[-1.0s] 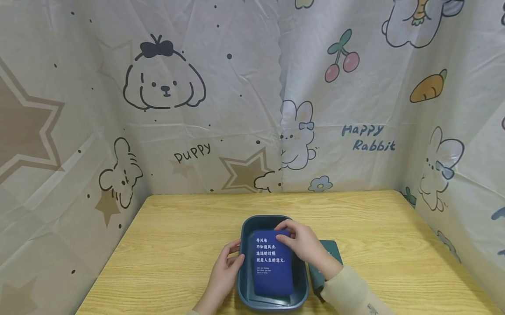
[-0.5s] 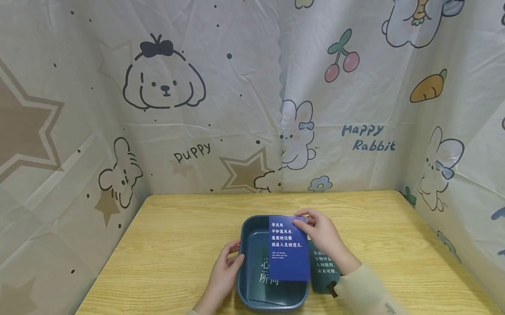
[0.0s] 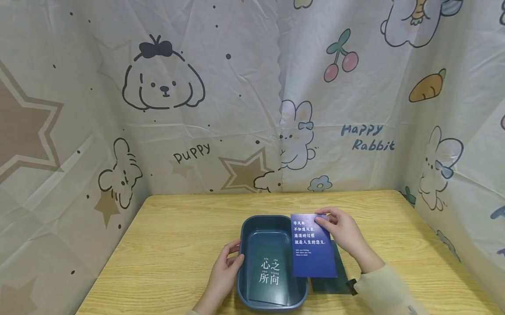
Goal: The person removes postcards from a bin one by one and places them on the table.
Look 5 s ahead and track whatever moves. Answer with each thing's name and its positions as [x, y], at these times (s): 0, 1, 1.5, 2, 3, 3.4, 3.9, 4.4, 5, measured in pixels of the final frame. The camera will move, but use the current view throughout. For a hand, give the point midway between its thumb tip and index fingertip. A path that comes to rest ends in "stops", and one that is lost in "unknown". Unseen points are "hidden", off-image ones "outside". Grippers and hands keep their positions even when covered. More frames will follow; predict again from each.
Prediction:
blue postcard with white text: [313, 245] [328, 258] [327, 262] stops
right hand: [307, 215] [319, 227] [317, 232] [317, 233] [318, 238] [317, 238] [318, 238] [316, 237] [296, 226]

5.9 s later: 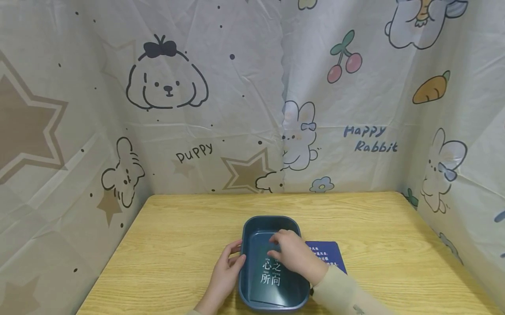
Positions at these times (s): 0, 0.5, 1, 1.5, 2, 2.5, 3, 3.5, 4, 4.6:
green postcard with four large characters: [271, 274] [271, 274] [270, 273] [271, 273] [271, 272] [271, 273] [270, 272] [269, 271] [277, 256] [312, 246]
right hand: [263, 244] [265, 248] [267, 250] [267, 251] [267, 250] [266, 249] [264, 242] [263, 238] [274, 223] [305, 214]

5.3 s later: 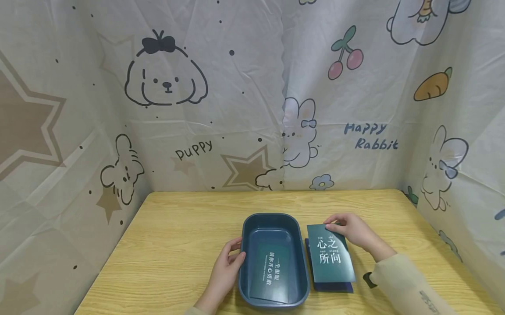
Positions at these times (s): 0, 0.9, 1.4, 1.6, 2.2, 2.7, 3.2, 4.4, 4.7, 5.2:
green postcard with four large characters: [330, 253] [328, 262] stops
right hand: [317, 223] [313, 233] [313, 235] [314, 235] [315, 236] [316, 237] [316, 237] [317, 238] [317, 236] [309, 224]

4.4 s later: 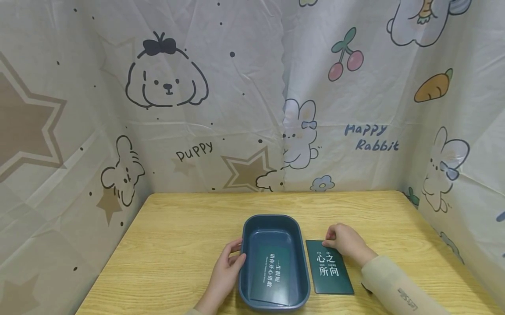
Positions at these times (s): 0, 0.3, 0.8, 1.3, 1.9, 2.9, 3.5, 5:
right hand: [318, 239] [317, 237] [310, 226] [293, 225] [277, 237] [269, 252] [269, 253] [268, 249]

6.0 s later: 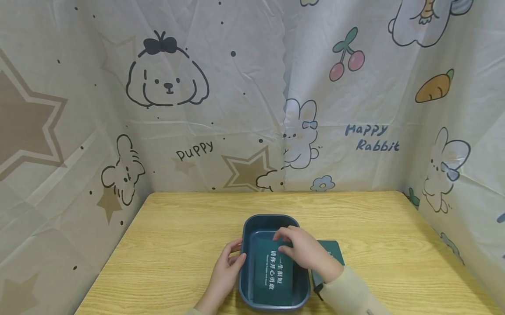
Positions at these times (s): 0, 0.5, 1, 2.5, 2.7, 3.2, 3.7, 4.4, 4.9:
green postcard with sideways text lines: [274, 272] [275, 267] [279, 253] [333, 254] [333, 258] [331, 261] [329, 264] stops
right hand: [270, 241] [276, 234] [283, 224] [325, 221] [323, 226] [321, 231] [319, 234] [319, 237] [320, 239]

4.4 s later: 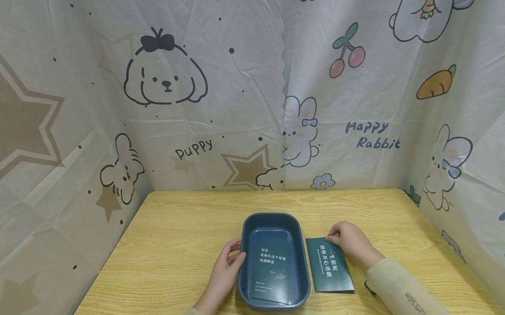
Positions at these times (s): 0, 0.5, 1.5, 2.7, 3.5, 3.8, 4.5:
right hand: [319, 235] [320, 237] [320, 237] [311, 223] [280, 229] [272, 234] [264, 247]

